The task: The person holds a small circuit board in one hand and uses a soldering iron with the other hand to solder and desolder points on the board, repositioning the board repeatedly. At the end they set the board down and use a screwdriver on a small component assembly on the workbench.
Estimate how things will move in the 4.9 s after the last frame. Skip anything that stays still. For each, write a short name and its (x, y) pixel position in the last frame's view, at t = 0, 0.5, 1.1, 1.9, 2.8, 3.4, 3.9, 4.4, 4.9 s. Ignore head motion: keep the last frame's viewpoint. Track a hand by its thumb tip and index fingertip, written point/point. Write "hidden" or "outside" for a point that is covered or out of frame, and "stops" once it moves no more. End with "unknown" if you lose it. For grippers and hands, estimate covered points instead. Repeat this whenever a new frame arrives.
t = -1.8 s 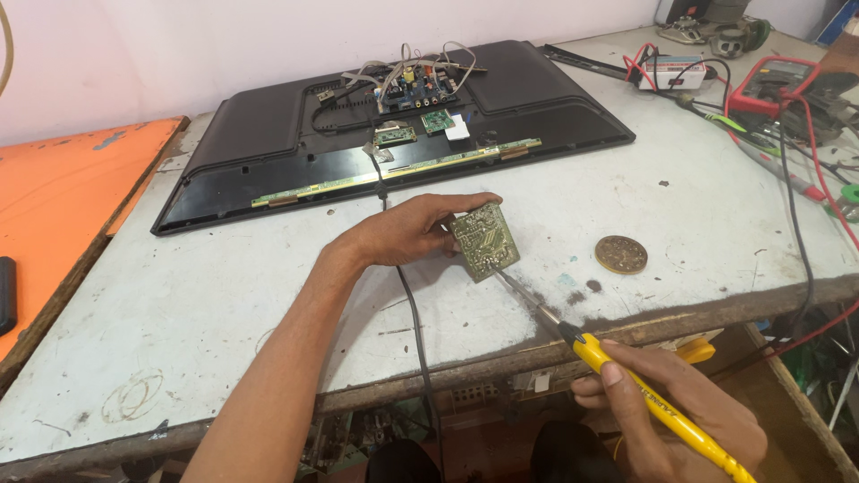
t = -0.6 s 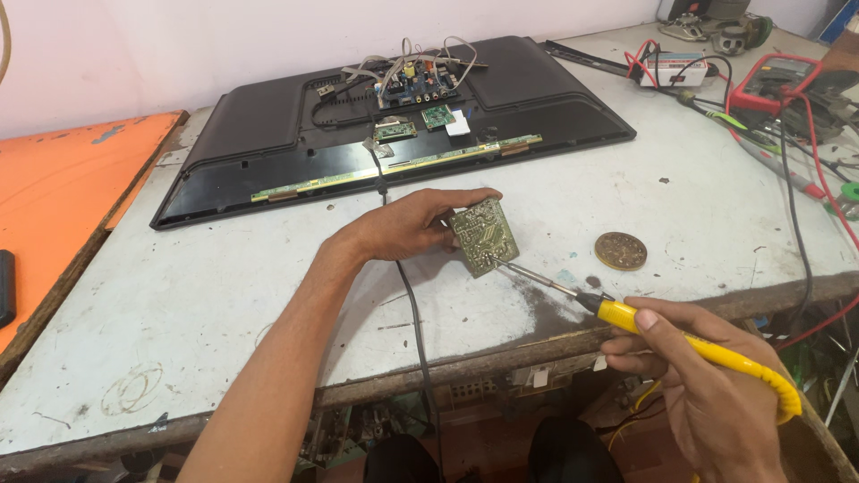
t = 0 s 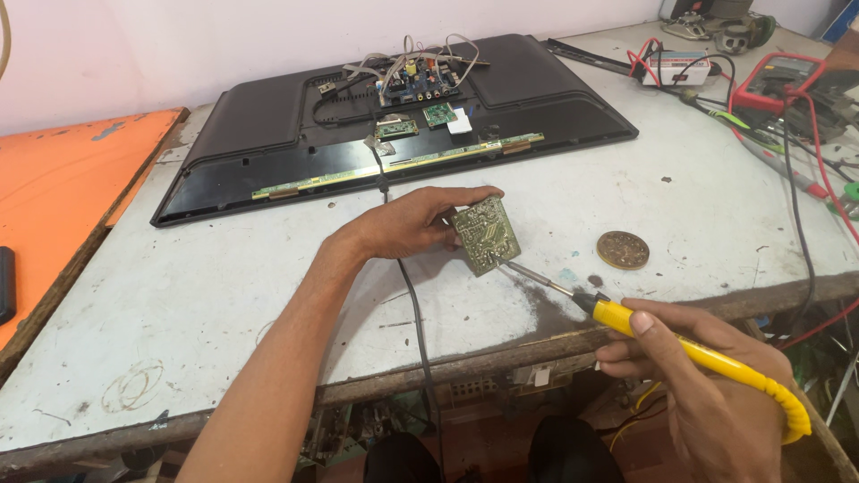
small green circuit board: (486, 236) (489, 218) (480, 233) (483, 237) (482, 236) (482, 237) (483, 237) (481, 223) (484, 242)
yellow soldering iron: (623, 321) (628, 336) (668, 365) (572, 379) (567, 358) (566, 357) (572, 358) (595, 358) (592, 376)
left hand: (459, 240)/(501, 189) (463, 227)/(510, 166) (447, 236)/(499, 187) (447, 237)/(499, 191) (453, 240)/(502, 190) (456, 242)/(501, 192) (455, 242)/(503, 193) (455, 224)/(509, 177) (447, 243)/(501, 197)
right hand: (647, 318)/(634, 311) (654, 352)/(641, 328) (703, 395)/(702, 373) (592, 405)/(594, 387) (575, 373)/(577, 352) (577, 369)/(576, 348) (581, 373)/(580, 353) (615, 392)/(624, 361) (615, 413)/(618, 384)

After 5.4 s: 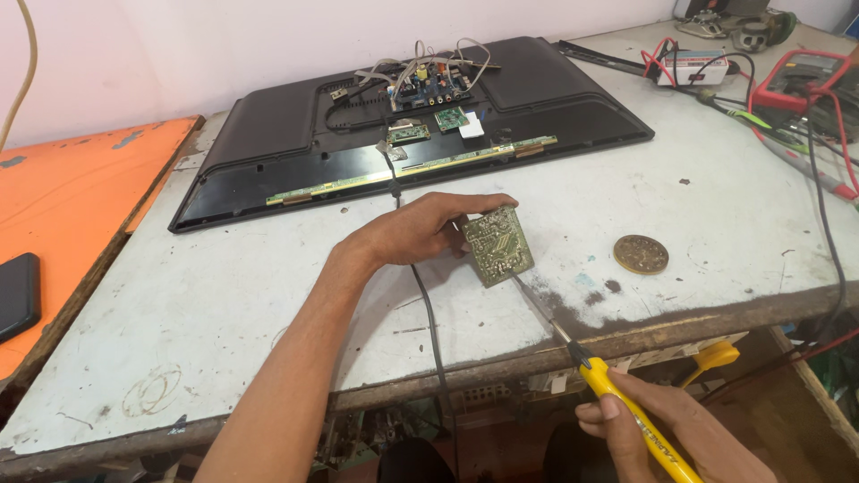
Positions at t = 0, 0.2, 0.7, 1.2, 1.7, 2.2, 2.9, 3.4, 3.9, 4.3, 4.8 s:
yellow soldering iron: (597, 374) (595, 373) (596, 370) (599, 368) (618, 373) (637, 401) (570, 382) (569, 373) (559, 371) (561, 368) (565, 366)
left hand: (466, 246)/(517, 201) (466, 245)/(517, 200) (465, 247)/(518, 201) (469, 248)/(519, 201) (459, 227)/(536, 188) (445, 240)/(508, 197) (469, 266)/(498, 194) stops
right hand: (614, 395)/(614, 372) (609, 388)/(611, 365) (608, 377)/(607, 358) (618, 391)/(614, 373) (637, 405)/(639, 371) (662, 435)/(654, 412) (588, 407)/(594, 382) (580, 393)/(581, 369) (566, 392)/(571, 371) (570, 386)/(575, 369) (578, 378)/(583, 366)

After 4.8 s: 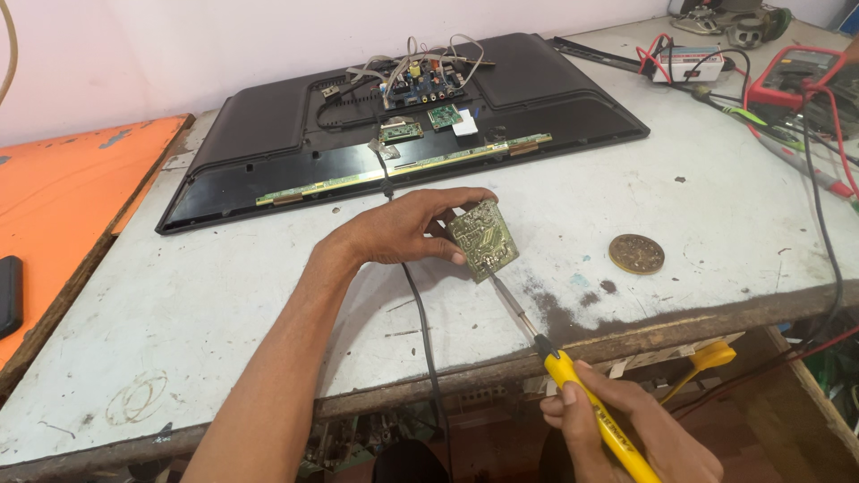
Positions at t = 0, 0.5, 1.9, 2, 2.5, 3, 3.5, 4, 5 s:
small green circuit board: (483, 240) (492, 221) (492, 238) stops
yellow soldering iron: (562, 369) (577, 376) (723, 370) (738, 357) (742, 326) (582, 379) (572, 373) (578, 366) (587, 367)
left hand: (464, 266)/(495, 193) (474, 248)/(508, 168) (477, 260)/(510, 197) (480, 261)/(514, 196) (487, 259)/(513, 191) (482, 261)/(509, 193) stops
right hand: (576, 381)/(581, 368) (601, 419)/(606, 391) (749, 391)/(763, 374) (769, 370)/(782, 355) (748, 324)/(755, 313) (595, 415)/(598, 386) (587, 390)/(592, 370) (592, 380)/(592, 362) (607, 388)/(607, 365)

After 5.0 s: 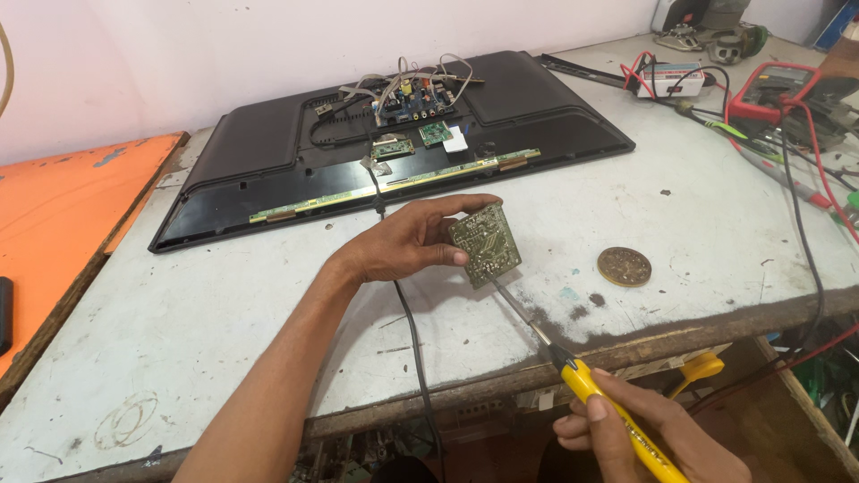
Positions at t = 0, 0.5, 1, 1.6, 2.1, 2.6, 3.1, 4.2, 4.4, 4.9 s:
small green circuit board: (485, 246) (488, 245) (489, 246) (489, 252) (492, 256) (493, 256) (491, 256) (492, 257) (494, 257) (502, 205)
yellow soldering iron: (578, 377) (581, 382) (658, 410) (632, 412) (565, 396) (566, 390) (573, 385) (579, 380) (575, 379) (602, 385)
left hand: (469, 269)/(497, 202) (470, 268)/(500, 197) (478, 262)/(504, 200) (473, 278)/(499, 208) (473, 287)/(494, 216) (475, 288)/(490, 217) (475, 287)/(490, 218) (475, 288)/(491, 220) (475, 286)/(491, 219) (490, 262)/(530, 168)
right hand: (599, 399)/(598, 375) (600, 409)/(602, 384) (675, 443)/(666, 405) (654, 454)/(640, 422) (579, 428)/(580, 403) (578, 419)/(579, 389) (586, 404)/(591, 382) (594, 385)/(601, 368) (587, 401)/(600, 379) (635, 434)/(637, 392)

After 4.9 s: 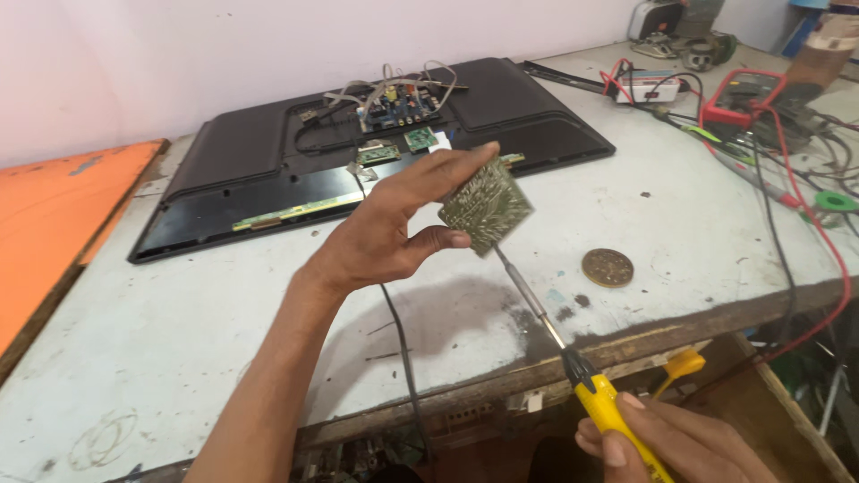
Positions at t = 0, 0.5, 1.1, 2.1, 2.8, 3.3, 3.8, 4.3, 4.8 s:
small green circuit board: (486, 207) (471, 250) (470, 251) (473, 247) (483, 252) stops
yellow soldering iron: (589, 384) (631, 391) (605, 402) (698, 333) (570, 382) (567, 379) (569, 377) (581, 383) (587, 378)
left hand: (475, 264)/(512, 170) (463, 276)/(494, 210) (456, 275)/(482, 207) (463, 278)/(470, 211) (475, 291)/(482, 225) stops
right hand: (622, 431)/(623, 389) (655, 444)/(661, 409) (619, 439)/(623, 417) (706, 348)/(707, 331) (581, 401)/(588, 380) (576, 396)/(580, 375) (571, 396)/(577, 378) (584, 387)/(587, 367) (593, 386)/(596, 364)

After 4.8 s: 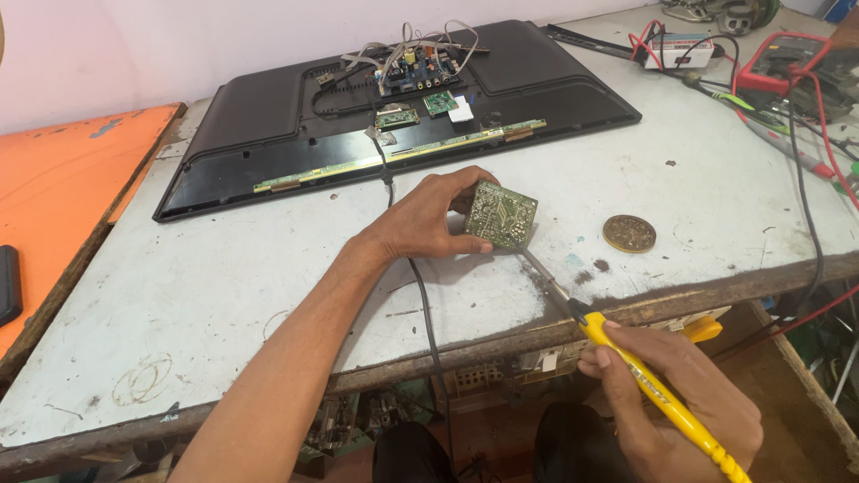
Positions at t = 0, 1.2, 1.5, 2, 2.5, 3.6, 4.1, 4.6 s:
yellow soldering iron: (604, 338) (633, 323) (719, 339) (667, 344) (616, 331) (599, 327) (582, 333) (578, 332)
left hand: (488, 255)/(500, 191) (490, 238)/(497, 165) (489, 236)/(505, 169) (491, 254)/(493, 179) (480, 248)/(503, 184) (485, 242)/(500, 190) stops
right hand: (610, 346)/(613, 325) (662, 331)/(651, 320) (778, 368)/(769, 331) (705, 365)/(699, 343) (629, 340)/(628, 321) (604, 332)/(607, 311) (586, 338)/(595, 320) (575, 334)/(590, 318)

